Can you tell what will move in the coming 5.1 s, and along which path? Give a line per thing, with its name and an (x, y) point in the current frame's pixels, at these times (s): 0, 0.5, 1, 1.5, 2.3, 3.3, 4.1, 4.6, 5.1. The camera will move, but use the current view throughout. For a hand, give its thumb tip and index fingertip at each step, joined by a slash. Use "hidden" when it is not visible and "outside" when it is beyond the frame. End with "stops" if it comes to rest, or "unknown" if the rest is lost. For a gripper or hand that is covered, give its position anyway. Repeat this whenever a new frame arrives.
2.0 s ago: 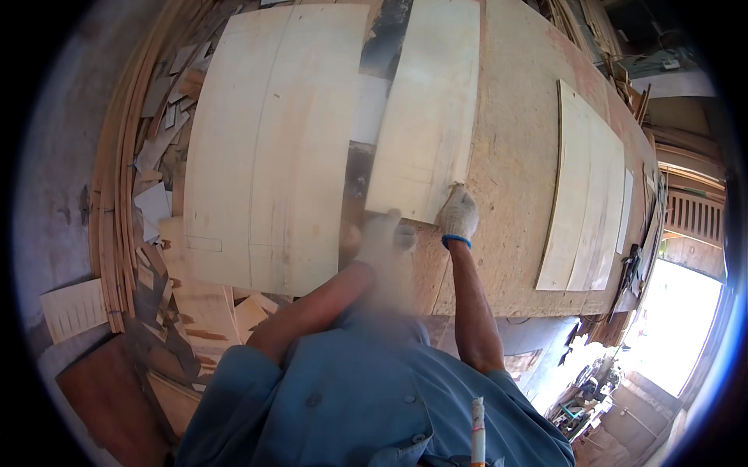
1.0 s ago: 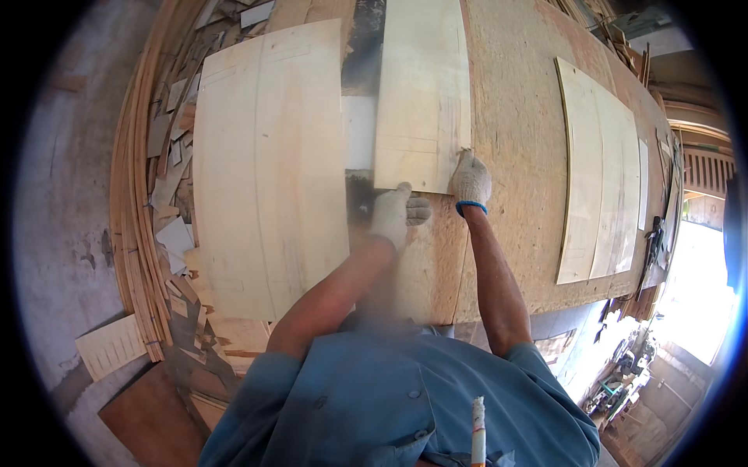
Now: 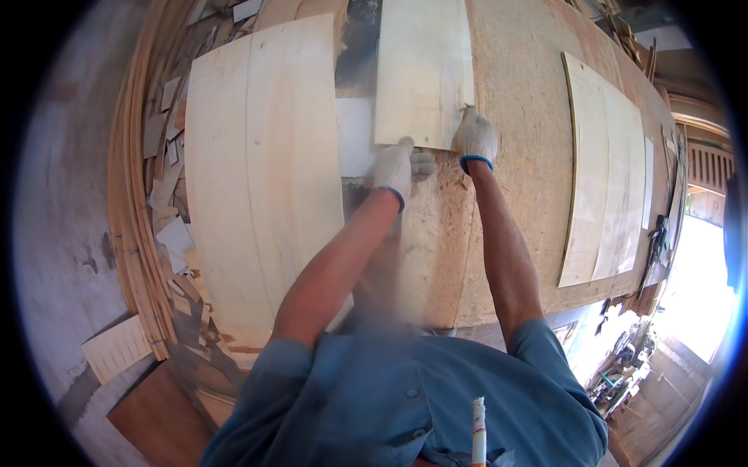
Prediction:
narrow plywood panel: (424, 56) (423, 16) (534, 59) (574, 108) (553, 100) (470, 168) (341, 348) (407, 245) (407, 280)
wide plywood sheet: (262, 173) (262, 173) (262, 173) (262, 173) (262, 173) (262, 173) (262, 173) (246, 180) (265, 200)
left hand: (406, 135)/(418, 146) (419, 93)/(419, 98) (556, 164)/(547, 171) (593, 190)/(582, 198) (594, 169)/(588, 183) (451, 291)/(445, 272) (210, 427)/(198, 399) (194, 261)/(191, 251) (210, 274)/(218, 270)
right hand: (466, 116)/(466, 116) (465, 71)/(466, 73) (569, 120)/(565, 144) (625, 135)/(617, 160) (624, 122)/(612, 149) (461, 254)/(459, 235) (548, 164)/(537, 156) (518, 270)/(520, 261) (463, 323)/(454, 327)

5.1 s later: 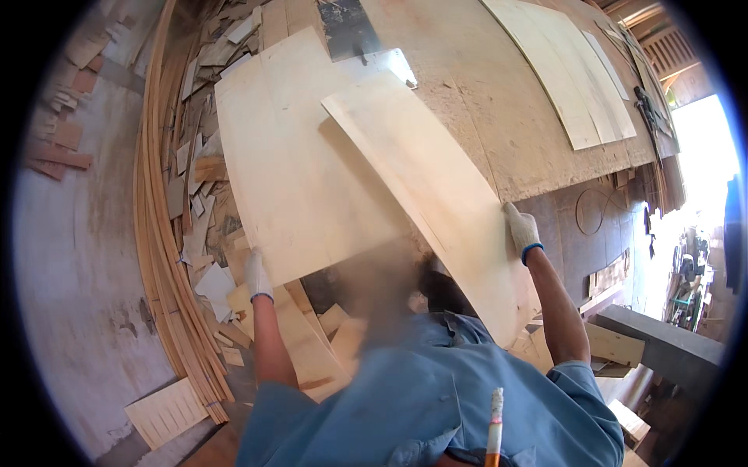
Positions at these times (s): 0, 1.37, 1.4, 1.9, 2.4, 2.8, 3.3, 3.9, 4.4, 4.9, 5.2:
narrow plywood panel: (442, 189) (530, 198) (530, 197) (466, 202) (505, 272) (561, 297) (554, 303) (554, 305) (511, 274) (419, 264) (392, 245)
wide plywood sheet: (298, 163) (308, 194) (309, 194) (275, 196) stops
left hand: (254, 248)/(262, 250) (267, 301)/(277, 295) (267, 302)/(277, 296) (426, 315)/(427, 301) (402, 334)/(420, 312) (467, 348)/(483, 312) (467, 354)/(482, 314) (451, 351)/(481, 316) (450, 303)/(455, 276) (389, 318)/(394, 310) (368, 304)/(378, 301)
right hand: (509, 205)/(505, 221) (567, 223)/(553, 236) (566, 223)/(552, 236) (507, 217)/(496, 225) (583, 242)/(532, 252) (634, 268)/(586, 268) (629, 271)/(580, 273) (647, 258)/(603, 255) (566, 295)/(558, 268) (480, 327)/(477, 307) (458, 315)/(455, 295)

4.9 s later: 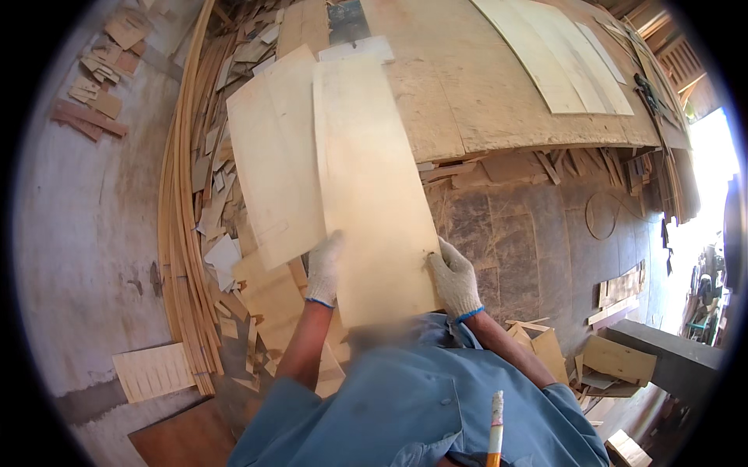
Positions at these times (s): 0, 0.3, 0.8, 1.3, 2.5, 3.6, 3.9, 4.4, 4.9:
narrow plywood panel: (368, 181) (348, 167) (337, 155) (332, 149) (333, 139) (332, 116) (331, 116) (333, 105) (329, 98)
left hand: (338, 233)/(349, 234) (321, 218)/(335, 223) (307, 206)/(318, 210) (301, 201)/(312, 204) (304, 189)/(316, 193) (305, 168)/(315, 171) (308, 173)/(317, 178) (307, 150)/(318, 156) (301, 134)/(312, 138)
right hand: (433, 256)/(433, 238) (412, 245)/(412, 227) (391, 232)/(395, 217) (379, 233)/(384, 219) (384, 219)/(389, 203) (383, 188)/(388, 175) (384, 192)/(389, 179) (379, 174)/(384, 163) (368, 155)/(375, 146)

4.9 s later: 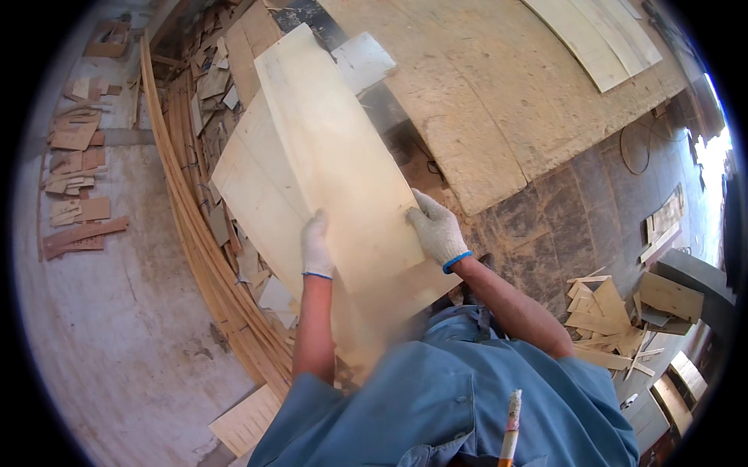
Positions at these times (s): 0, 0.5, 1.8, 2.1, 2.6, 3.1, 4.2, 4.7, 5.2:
narrow plywood panel: (334, 152) (334, 150) (326, 124) (328, 130) (320, 118) (318, 112) (304, 84) (299, 72) (292, 100)
left hand: (321, 211)/(336, 206) (328, 216)/(342, 212) (313, 180)/(327, 175) (319, 196)/(332, 192) (309, 165)/(324, 163) (305, 155)/(319, 153) (284, 117)/(297, 115) (277, 103)/(288, 102) (261, 135)/(276, 129)
right hand: (413, 214)/(415, 195) (420, 221)/(422, 201) (399, 179)/(400, 162) (409, 196)/(410, 181) (393, 161)/(389, 150) (386, 150)/(383, 137) (359, 112)/(361, 120) (357, 111)/(355, 118) (356, 152)/(349, 167)

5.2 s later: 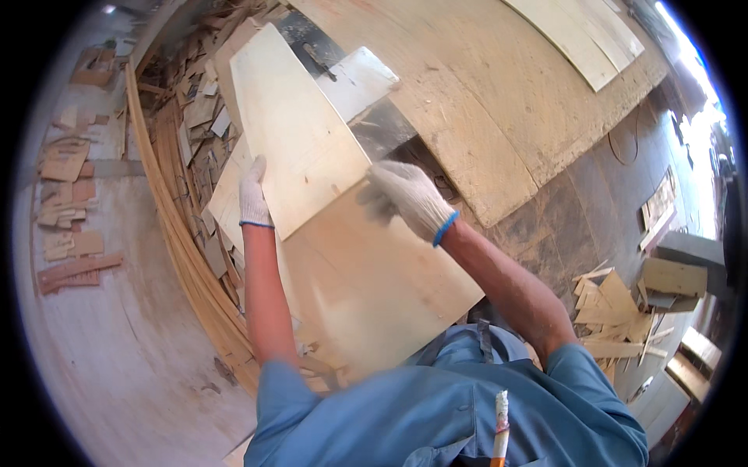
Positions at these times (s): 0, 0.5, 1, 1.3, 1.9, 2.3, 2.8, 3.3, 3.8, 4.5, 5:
narrow plywood panel: (290, 120) (249, 106) (248, 102) (252, 103) (323, 108) (511, 101) (589, 84) (619, 25) stops
wide plywood sheet: (339, 257) (339, 257) (339, 257) (339, 257) (339, 257) (339, 257) (339, 257) (339, 257) (328, 243) (314, 291) (282, 299)
left hand: (261, 158)/(276, 152) (190, 191)/(213, 159) (195, 215)/(212, 178) (201, 209)/(222, 173) (347, 244)/(343, 211) (533, 219)/(525, 190) (638, 153)/(628, 139) (525, 202)/(523, 195) (345, 358)/(338, 357) (274, 388)/(278, 371) (243, 399)/(249, 396)
right hand: (373, 170)/(364, 187) (343, 103)/(310, 141) (316, 146)/(300, 142) (340, 115)/(323, 143) (504, 219)/(487, 210) (570, 222)/(564, 224) (643, 181)/(635, 185) (656, 104)/(650, 107) (486, 269)/(481, 265) (492, 253)/(431, 296) (535, 251)/(427, 288)

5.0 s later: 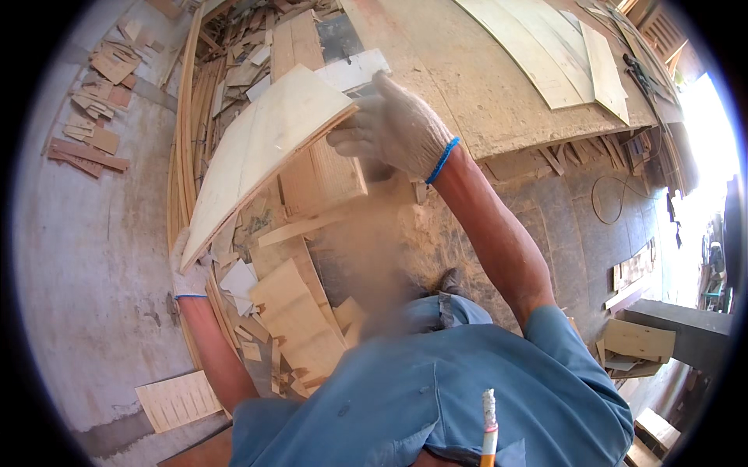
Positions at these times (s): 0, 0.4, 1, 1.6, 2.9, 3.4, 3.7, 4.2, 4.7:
wide plywood sheet: (259, 146) (302, 165) (283, 112) (302, 84) (294, 45) (295, 41) (296, 41) (293, 55) (276, 109)
left hand: (185, 232)/(191, 233) (258, 256)/(265, 253) (253, 193)/(263, 197) (256, 163)/(266, 167) (257, 98)/(262, 103) (256, 89)/(262, 96) (256, 88)/(262, 95) (256, 93)/(261, 99) (247, 213)/(256, 221)
right hand: (380, 73)/(335, 103) (400, 197)/(400, 206) (394, 175)/(392, 182) (353, 158)/(345, 170) (331, 83)/(322, 92) (327, 73)/(320, 82) (327, 69)/(317, 79) (334, 81)/(333, 92) (385, 157)/(389, 163)

